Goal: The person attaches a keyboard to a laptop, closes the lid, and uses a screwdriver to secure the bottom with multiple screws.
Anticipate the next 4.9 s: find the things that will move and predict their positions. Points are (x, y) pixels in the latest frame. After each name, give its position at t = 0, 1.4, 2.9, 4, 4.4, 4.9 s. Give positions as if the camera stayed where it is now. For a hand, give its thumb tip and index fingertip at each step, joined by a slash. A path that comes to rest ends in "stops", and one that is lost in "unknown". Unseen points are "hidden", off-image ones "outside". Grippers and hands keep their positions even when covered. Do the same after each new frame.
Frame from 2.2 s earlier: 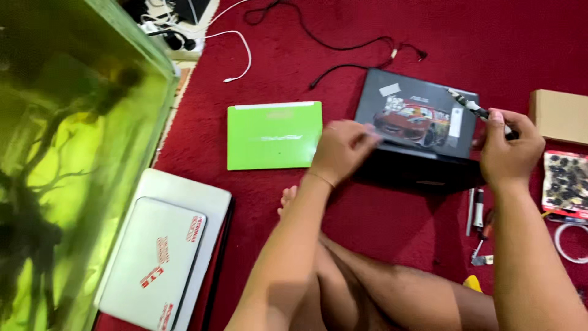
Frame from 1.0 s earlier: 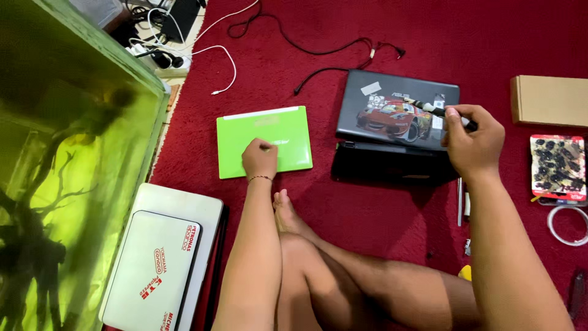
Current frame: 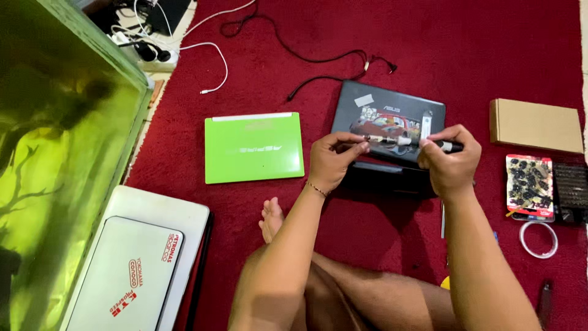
black HP laptop: (386, 179) (386, 179) (386, 179) (386, 179) (386, 179) (412, 180)
black and white screwdriver: (413, 143) (417, 147) (417, 148) (417, 150) (419, 149) (492, 160)
left hand: (368, 145)/(365, 139) (367, 146)/(359, 140) (367, 144)/(366, 141) (367, 148)/(366, 143) (366, 147)/(369, 141) (384, 181)/(377, 164)
right hand: (423, 138)/(434, 140) (422, 144)/(431, 144) (423, 145)/(432, 145) (423, 147)/(433, 147) (425, 146)/(434, 146) (496, 155)/(508, 152)

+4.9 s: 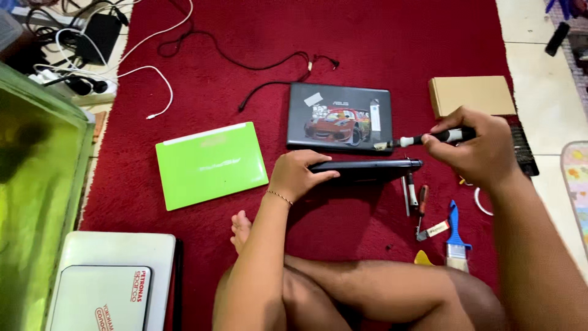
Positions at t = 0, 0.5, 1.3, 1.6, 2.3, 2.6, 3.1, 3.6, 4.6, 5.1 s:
black and white screwdriver: (424, 139) (420, 152) (396, 157) (402, 148) (397, 146) (391, 156) (391, 155) (388, 155) (379, 109) (384, 113)
left hand: (337, 176)/(329, 160) (336, 174)/(328, 161) (335, 175)/(327, 160) (335, 174)/(326, 159) (335, 174)/(325, 159) (335, 174)/(326, 159) (334, 174)/(326, 160) (335, 174)/(325, 160) (294, 148)/(295, 145) (215, 189)/(220, 180)
right hand: (427, 134)/(437, 130) (417, 154)/(427, 147) (393, 144)/(429, 145) (389, 154)/(419, 147) (387, 159)/(404, 137) (391, 148)/(418, 134) (387, 138)/(419, 139) (389, 135)/(428, 146) (392, 108)/(399, 120) (397, 109)/(403, 120)

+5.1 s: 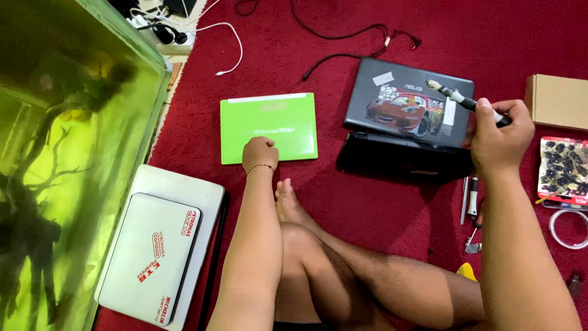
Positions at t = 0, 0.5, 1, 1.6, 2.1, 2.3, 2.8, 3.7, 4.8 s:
black and white screwdriver: (467, 102) (452, 122) (436, 120) (426, 134) (426, 136) (428, 137) (473, 122) (550, 176) (526, 173)
left hand: (267, 151)/(273, 144) (322, 117)/(320, 114) (373, 120)/(369, 114) (371, 127)/(367, 118) (374, 131)/(372, 122) (375, 134)/(373, 123) (439, 179)/(443, 162) (442, 171)/(447, 157) (435, 172)/(445, 158)
right hand: (484, 100)/(489, 114) (468, 117)/(475, 117) (453, 118)/(461, 122) (439, 130)/(448, 130) (438, 131)/(448, 131) (435, 134)/(447, 133) (496, 122)/(505, 126) (555, 178)/(581, 174) (529, 162)/(574, 167)

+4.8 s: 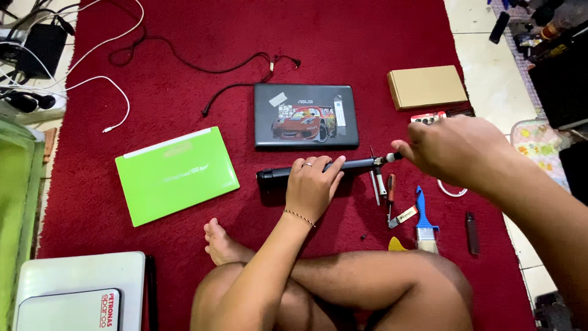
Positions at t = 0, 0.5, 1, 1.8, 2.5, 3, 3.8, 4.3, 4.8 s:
black HP laptop: (318, 172) (317, 172) (315, 172) (317, 170) (315, 168) (318, 160) (313, 158) (305, 201) (305, 201)
black and white screwdriver: (399, 155) (395, 152) (398, 144) (394, 143) (390, 140) (423, 103) (381, 159) (365, 181) (365, 181)
left hand: (340, 172)/(343, 159) (330, 174)/(330, 155) (329, 174)/(329, 156) (320, 169)/(315, 150) (318, 171)/(314, 151) (295, 162)/(290, 145) (267, 169)/(257, 160) (264, 211)/(250, 199) (269, 209)/(245, 200)
right hand: (396, 147)/(425, 142) (396, 137)/(423, 138) (389, 149)/(407, 140) (394, 126)/(419, 128) (393, 123)/(416, 126) (413, 126)/(426, 126) (353, 158)/(357, 152) (343, 203)/(354, 198) (339, 201)/(353, 193)

